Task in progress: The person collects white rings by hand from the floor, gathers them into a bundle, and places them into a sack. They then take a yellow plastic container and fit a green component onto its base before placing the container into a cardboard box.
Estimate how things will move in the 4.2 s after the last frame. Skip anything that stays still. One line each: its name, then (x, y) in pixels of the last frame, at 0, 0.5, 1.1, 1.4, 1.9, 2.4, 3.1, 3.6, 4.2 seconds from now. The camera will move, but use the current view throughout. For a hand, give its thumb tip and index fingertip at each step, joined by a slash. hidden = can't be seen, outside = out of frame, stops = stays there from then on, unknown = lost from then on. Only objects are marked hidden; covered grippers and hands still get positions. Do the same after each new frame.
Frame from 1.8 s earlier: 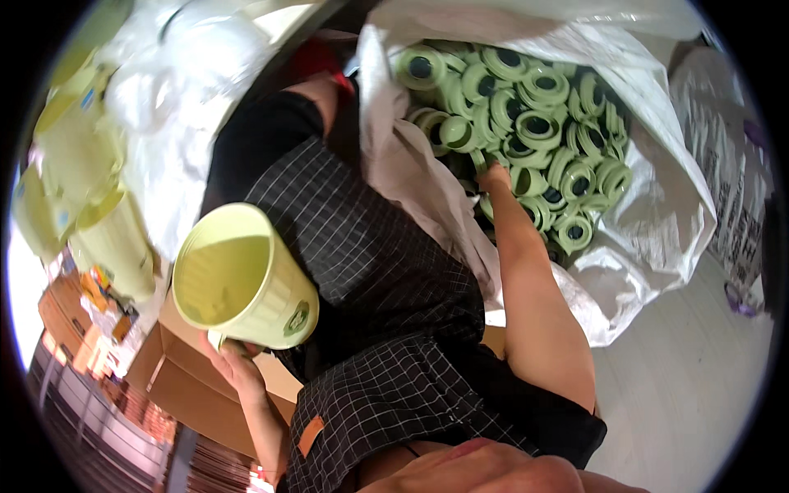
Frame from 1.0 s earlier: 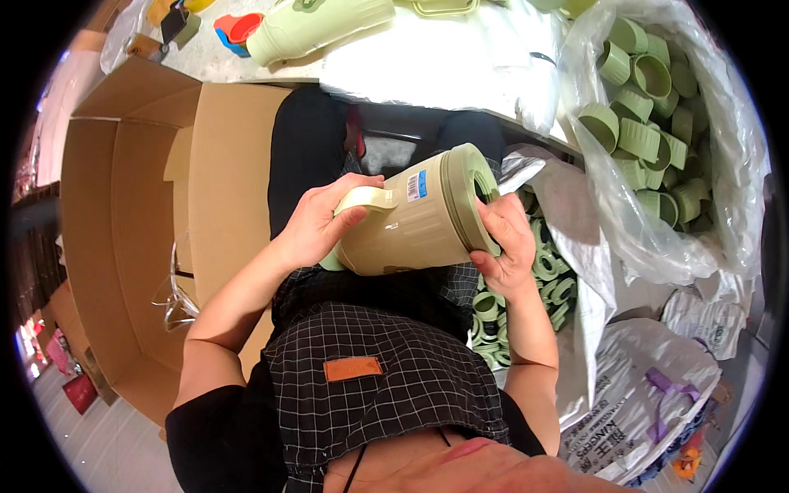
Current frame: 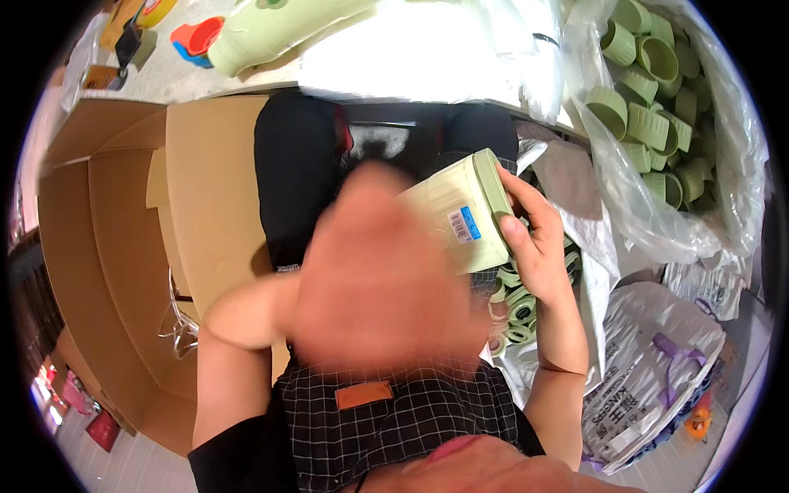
yellow plastic thermos shell: (454, 216) (418, 220) (418, 220) (397, 190) (155, 327) (197, 330) hidden hidden hidden
green round base ring: (496, 197) (502, 190) (502, 190) (443, 137) (148, 301) hidden hidden hidden hidden
clear plastic bag: hidden (458, 82) (482, 123) (413, 166) (152, 324) (194, 325) hidden hidden hidden
yellow plastic thermos shell: (281, 27) (281, 27) (281, 27) (281, 27) (281, 27) (281, 27) (358, 206) (356, 123) (439, 195)
green ribbed cap: hidden hidden outside outside outside outside outside (555, 61) hidden
left hand: (462, 220)/(469, 209) (425, 43)/(428, 69) (418, 96)/(419, 80) (345, 249)/(330, 213) (167, 333)/(160, 312) (194, 331)/(177, 303) (263, 187)/(282, 178) (250, 133)/(274, 120) (455, 224)/(457, 148)
right hand: (498, 223)/(499, 174) (506, 117)/(511, 109) (549, 160)/(544, 152) (417, 248)/(422, 228) (350, 240)/(344, 205) outside (535, 7)/outside (564, 88)/(571, 36) (511, 218)/(513, 211)

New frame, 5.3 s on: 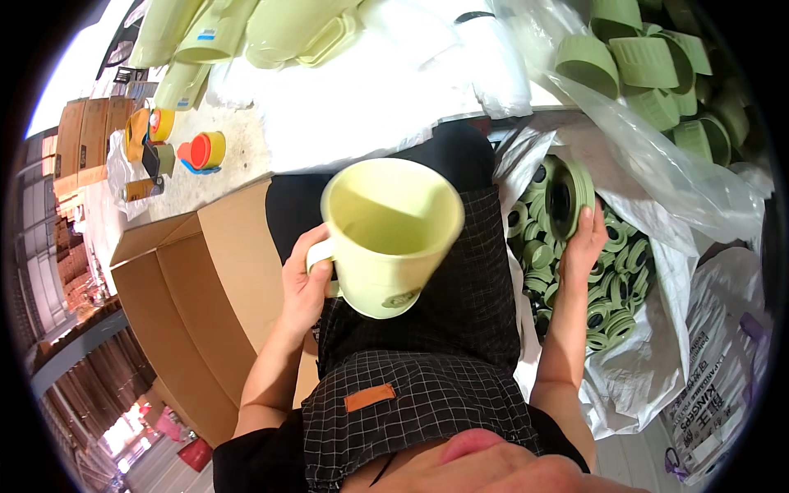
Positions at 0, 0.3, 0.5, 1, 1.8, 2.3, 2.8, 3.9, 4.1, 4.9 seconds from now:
yellow plastic thermos shell: (388, 237) (374, 285) (364, 293) (378, 290) (365, 276) (365, 276) (365, 276) (346, 271) (273, 276) (275, 376)
green ribbed cap: hidden (353, 314) (352, 322) (355, 316) (358, 307) (358, 307) (358, 307) hidden hidden (274, 397)
green round base ring: (567, 197) (377, 263) (365, 285) (368, 277) (378, 244) (378, 244) (378, 244) (321, 241) (199, 263) hidden
clear plastic bag: hidden hidden hidden hidden (373, 123) (345, 119) (433, 113) (372, 225) (279, 220) (279, 369)
left hand: (325, 257)/(329, 228) (352, 272)/(354, 243) (358, 277)/(362, 249) (385, 309)/(372, 269) (349, 121)/(358, 121) (354, 155)/(352, 137) (366, 169)/(347, 144) (356, 327)/(321, 313) (333, 311)/(301, 292) (273, 361)/(254, 353)
right hand: (585, 203)/(578, 189) (428, 301)/(413, 237) (427, 322)/(418, 251) (417, 280)/(428, 224) (453, 166)/(444, 158) (436, 148)/(439, 141) (551, 110)/(547, 122) (414, 288)/(406, 263) (380, 297)/(367, 266) (335, 175)/(319, 147)

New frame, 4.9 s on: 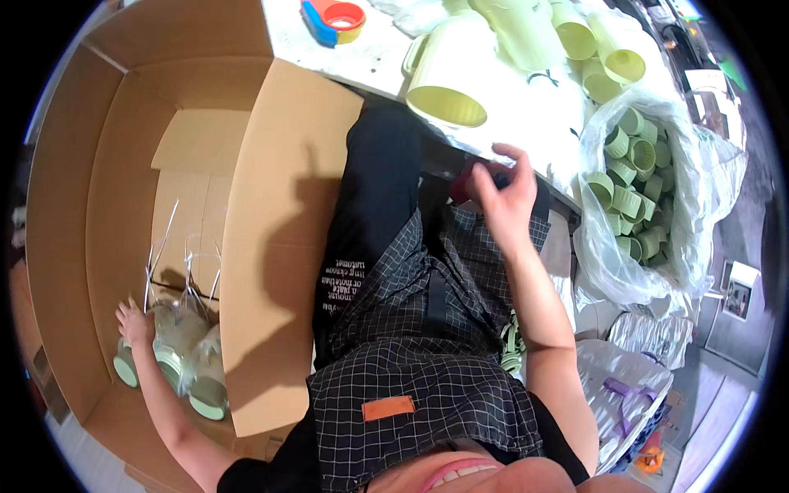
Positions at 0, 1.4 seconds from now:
yellow plastic thermos shell: (451, 70) (463, 197)
left hand: (147, 317)/(126, 295) (396, 162)/(408, 161)
right hand: (482, 169)/(497, 147) (580, 237)/(581, 214)

